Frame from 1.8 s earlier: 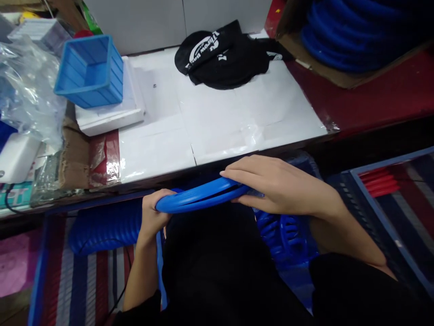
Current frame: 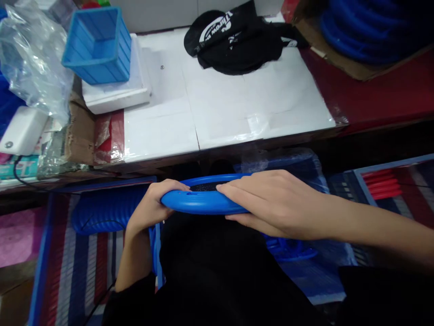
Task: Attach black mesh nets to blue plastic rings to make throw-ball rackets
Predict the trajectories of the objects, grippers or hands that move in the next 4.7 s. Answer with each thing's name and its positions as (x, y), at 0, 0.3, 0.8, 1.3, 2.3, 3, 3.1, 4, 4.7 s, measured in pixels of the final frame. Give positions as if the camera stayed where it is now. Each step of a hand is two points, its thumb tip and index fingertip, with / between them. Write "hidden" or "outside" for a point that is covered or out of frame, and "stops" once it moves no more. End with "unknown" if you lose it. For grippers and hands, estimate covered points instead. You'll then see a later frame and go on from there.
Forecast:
blue racket with black mesh net: (207, 197) (211, 192) (210, 181) (217, 185) (214, 181) (210, 180) (212, 181) (196, 186) (195, 189)
left hand: (187, 204)/(192, 195) (190, 211)/(196, 189) (193, 207)/(189, 173) (195, 207)/(195, 181) (191, 208)/(192, 173) (187, 195)/(192, 172) (194, 197)/(200, 172) (159, 214)/(167, 181) (142, 219)/(149, 188)
right hand: (229, 215)/(217, 196) (227, 218)/(207, 184) (239, 181)/(226, 173) (244, 190)/(231, 177) (240, 194)/(232, 181) (236, 186)/(229, 179) (234, 189)/(225, 180) (235, 190)/(222, 175) (228, 206)/(215, 173)

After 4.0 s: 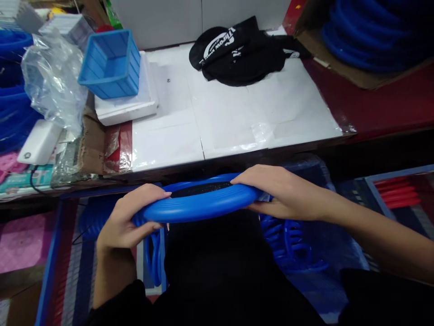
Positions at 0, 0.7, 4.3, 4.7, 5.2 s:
blue racket with black mesh net: (202, 199) (201, 203) (194, 112) (209, 164) (198, 253)
left hand: (166, 228)/(174, 194) (150, 232)/(158, 202) (135, 15)/(156, 59) (150, 189)/(136, 147) (193, 268)/(196, 243)
right hand: (240, 204)/(228, 189) (235, 221)/(221, 188) outside/(216, 41) (373, 106)/(283, 124) (220, 270)/(205, 247)

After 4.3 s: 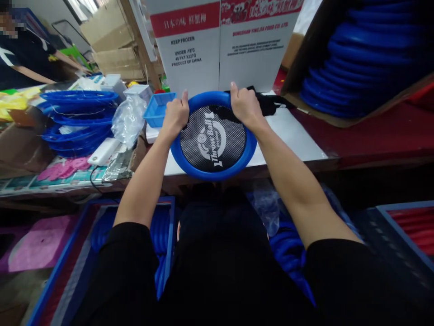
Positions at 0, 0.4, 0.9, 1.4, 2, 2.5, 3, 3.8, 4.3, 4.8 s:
blue racket with black mesh net: (213, 137) (224, 156) (218, 196) (213, 201) (217, 187) (208, 189) (199, 194) (197, 195) (200, 203) (195, 185)
left hand: (190, 90)/(194, 107) (195, 160)/(189, 143) (213, 212)/(218, 184) (197, 217)/(196, 193) (195, 201)/(186, 173) (181, 200)/(179, 187) (172, 201)/(168, 190) (182, 207)/(178, 193) (187, 223)/(183, 202) (173, 239)/(178, 235)
right hand: (230, 80)/(229, 100) (302, 128)/(269, 140) (230, 208)/(222, 190) (233, 213)/(226, 188) (244, 193)/(237, 174) (239, 190)/(240, 170) (226, 201)/(224, 184) (233, 199)/(228, 181) (210, 212)/(206, 198) (217, 179)/(214, 179)

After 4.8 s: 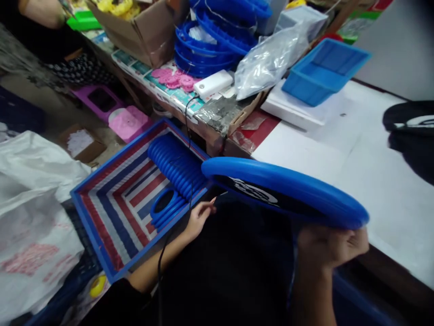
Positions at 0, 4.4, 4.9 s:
blue racket with black mesh net: (283, 193) (155, 177) (160, 187)
left hand: (211, 206)/(214, 204) (168, 194)/(166, 192) (174, 200)/(170, 202)

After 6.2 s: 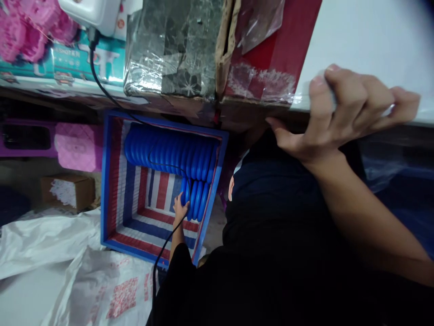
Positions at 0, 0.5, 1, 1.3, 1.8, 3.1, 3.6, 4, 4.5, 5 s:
blue plastic ring: hidden hidden hidden hidden hidden hidden hidden hidden (362, 224) (358, 233)
right hand: (270, 128)/(300, 89) (269, 121)/(293, 93) (284, 166)/(272, 170) (373, 160)/(362, 152) (378, 141)/(370, 136) unknown

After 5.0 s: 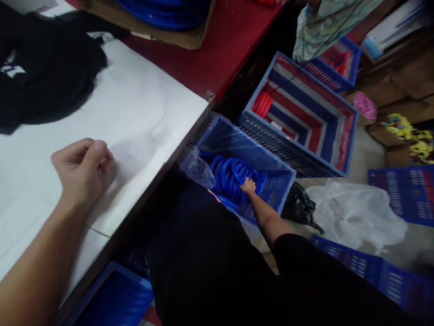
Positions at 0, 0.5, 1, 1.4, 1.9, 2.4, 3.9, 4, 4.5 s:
blue plastic ring: (244, 177) (243, 173) (241, 169) (254, 144) hidden (97, 180) (52, 205) (54, 204) (62, 201)

